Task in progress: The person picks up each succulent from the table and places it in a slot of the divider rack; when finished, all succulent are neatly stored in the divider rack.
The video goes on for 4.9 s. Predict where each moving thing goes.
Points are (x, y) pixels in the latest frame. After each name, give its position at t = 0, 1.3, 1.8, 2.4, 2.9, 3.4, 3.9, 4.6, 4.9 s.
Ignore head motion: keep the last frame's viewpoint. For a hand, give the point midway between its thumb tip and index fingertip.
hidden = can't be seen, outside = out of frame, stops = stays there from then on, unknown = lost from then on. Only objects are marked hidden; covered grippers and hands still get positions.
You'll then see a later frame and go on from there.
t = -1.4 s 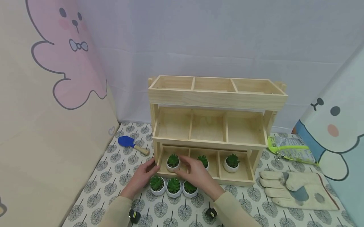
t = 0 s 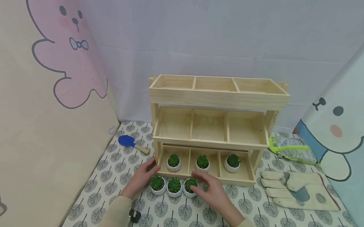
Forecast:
succulent in white pot: (191, 187) (191, 188) (191, 190) (191, 190) (190, 191) (191, 190) (191, 188) (190, 178) (189, 173)
right hand: (190, 180) (191, 188) (188, 189) (187, 190) (187, 189) (187, 189) (188, 187) (188, 179) (185, 174)

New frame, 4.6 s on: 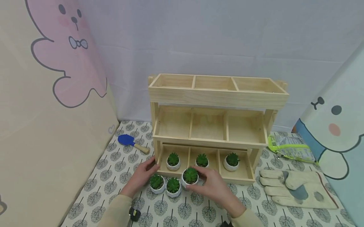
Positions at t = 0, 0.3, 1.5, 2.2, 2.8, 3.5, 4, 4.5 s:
succulent in white pot: (190, 177) (188, 172) (179, 140) (176, 124) (172, 124) (171, 125) (172, 126) (173, 128)
right hand: (187, 178) (185, 173) (174, 141) (172, 125) (167, 125) (167, 125) (170, 127) (172, 126)

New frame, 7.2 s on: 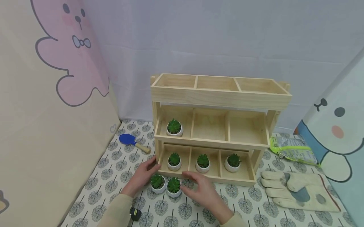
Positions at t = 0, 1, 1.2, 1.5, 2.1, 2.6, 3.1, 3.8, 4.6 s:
succulent in white pot: (174, 187) (174, 187) (174, 187) (174, 187) (175, 188) (178, 187) (182, 185) (187, 176) (193, 162)
right hand: (180, 180) (174, 186) (173, 186) (171, 187) (171, 188) (175, 187) (179, 184) (185, 176) (190, 163)

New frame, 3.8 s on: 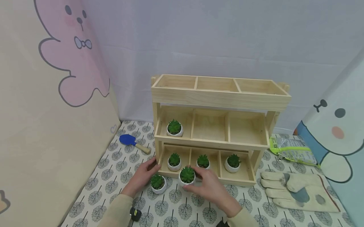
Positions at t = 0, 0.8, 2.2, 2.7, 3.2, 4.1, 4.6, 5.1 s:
succulent in white pot: (187, 177) (193, 163) (210, 129) (210, 126) (208, 125) (209, 127) (209, 129) (209, 131)
right hand: (185, 177) (190, 163) (206, 132) (207, 128) (205, 127) (207, 127) stops

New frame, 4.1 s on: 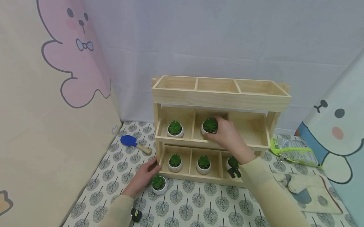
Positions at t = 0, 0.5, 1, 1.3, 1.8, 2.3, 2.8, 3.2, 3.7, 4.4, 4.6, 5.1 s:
right hand: (207, 128) (208, 127) (208, 129) (211, 131) (214, 136) (215, 144) (210, 154) (203, 162) (197, 169) (182, 180) (180, 181) (172, 184)

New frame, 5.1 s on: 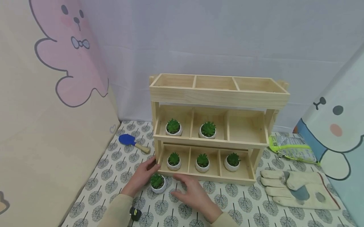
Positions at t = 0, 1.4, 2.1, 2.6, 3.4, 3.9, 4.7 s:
succulent in white pot: (158, 183) (156, 184) (156, 185) (160, 186) (179, 185) (195, 183) (223, 172)
right hand: (171, 183) (153, 184) (153, 184) (156, 185) (175, 184) (193, 181) (221, 170)

